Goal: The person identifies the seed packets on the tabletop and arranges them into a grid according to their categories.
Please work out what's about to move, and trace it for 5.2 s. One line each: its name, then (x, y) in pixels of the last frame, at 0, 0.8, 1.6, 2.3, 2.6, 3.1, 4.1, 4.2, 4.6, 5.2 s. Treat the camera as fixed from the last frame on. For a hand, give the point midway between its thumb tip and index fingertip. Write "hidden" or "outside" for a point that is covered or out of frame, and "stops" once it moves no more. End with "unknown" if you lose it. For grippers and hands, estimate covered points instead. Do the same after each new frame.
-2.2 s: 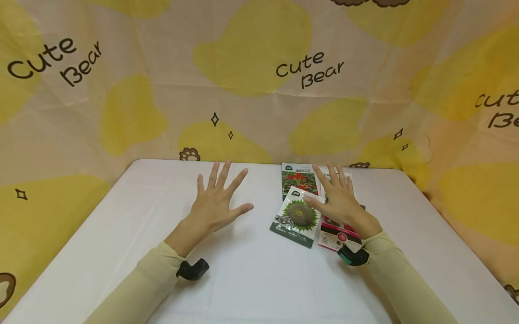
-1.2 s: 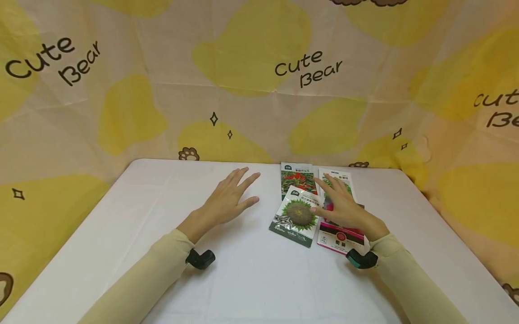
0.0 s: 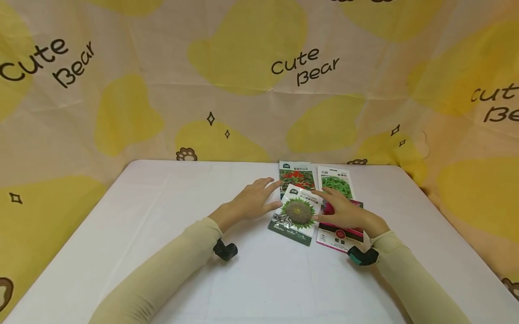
sunflower seed packet: (296, 214) (296, 215) (295, 216) (288, 220) (284, 223) (274, 227) (250, 233) (247, 234) (240, 239) (221, 245)
left hand: (280, 193) (298, 215) (295, 220) (287, 224) (282, 227) (274, 232) (249, 239) (247, 240) (239, 244) (220, 252)
right hand: (309, 204) (320, 210) stops

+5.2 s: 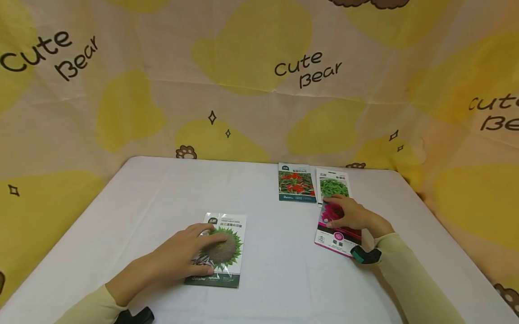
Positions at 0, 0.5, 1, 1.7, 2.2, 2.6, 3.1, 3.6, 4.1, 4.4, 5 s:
sunflower seed packet: (219, 248) (206, 252) (192, 257) (178, 262) stops
left hand: (219, 255) (205, 258) (191, 261) (174, 266) stops

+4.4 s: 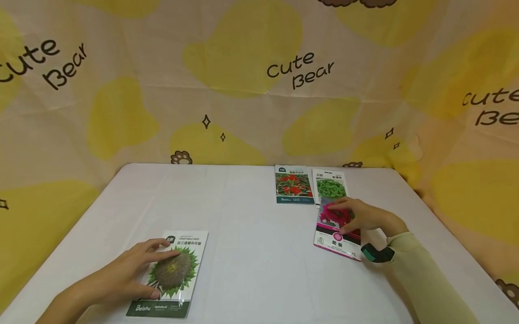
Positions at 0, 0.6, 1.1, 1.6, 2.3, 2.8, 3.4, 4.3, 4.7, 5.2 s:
pink hollyhock seed packet: (337, 229) (337, 230) (333, 233) (330, 235) (326, 238) (318, 240) (314, 243) (308, 244) (306, 245) (302, 247)
right hand: (328, 221) (327, 225) (322, 229) (320, 231) (314, 234) (308, 237) (304, 238) (299, 239) (297, 240) (293, 242)

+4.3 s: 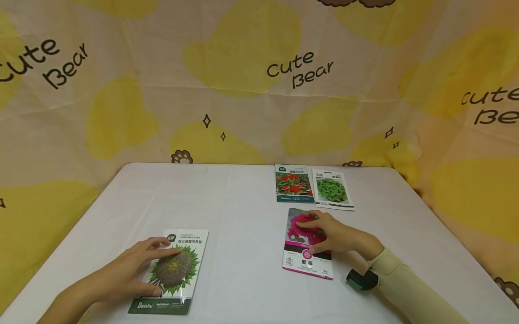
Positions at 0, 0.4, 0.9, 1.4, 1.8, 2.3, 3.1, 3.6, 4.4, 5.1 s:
pink hollyhock seed packet: (307, 242) (305, 244) (302, 246) (299, 247) (296, 248) (290, 251) (280, 255) (273, 259) (263, 263) (254, 268)
right hand: (298, 238) (296, 239) (293, 241) (289, 242) (286, 244) (281, 246) (270, 252) (263, 256) (253, 261) (241, 266)

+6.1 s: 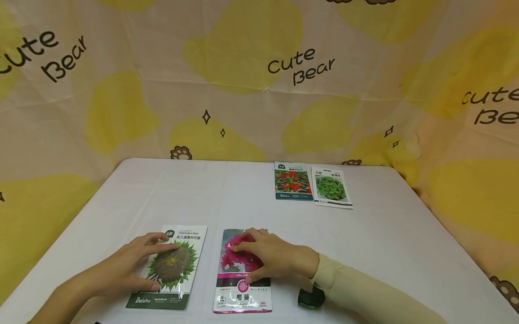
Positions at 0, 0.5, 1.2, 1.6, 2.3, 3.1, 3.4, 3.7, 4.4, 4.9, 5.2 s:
right hand: (233, 267) (232, 266) (232, 267) (233, 268) (233, 260) (250, 230) (257, 219) (266, 209) (281, 193) (285, 189) (286, 185)

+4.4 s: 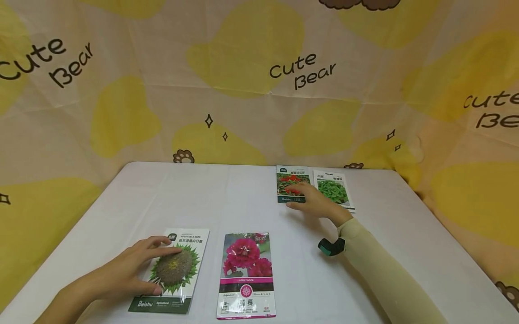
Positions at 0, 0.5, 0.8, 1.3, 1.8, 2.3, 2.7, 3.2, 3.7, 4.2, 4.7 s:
red chili pepper seed packet: (294, 184) (294, 184) (294, 184) (294, 184) (294, 184) (294, 184) (294, 184) (294, 184) (294, 184) (289, 184) (284, 186)
right hand: (283, 196) (287, 192) (288, 188) (286, 184) (288, 188) (289, 189) (289, 189) (288, 190) (288, 190) (283, 190) (278, 191)

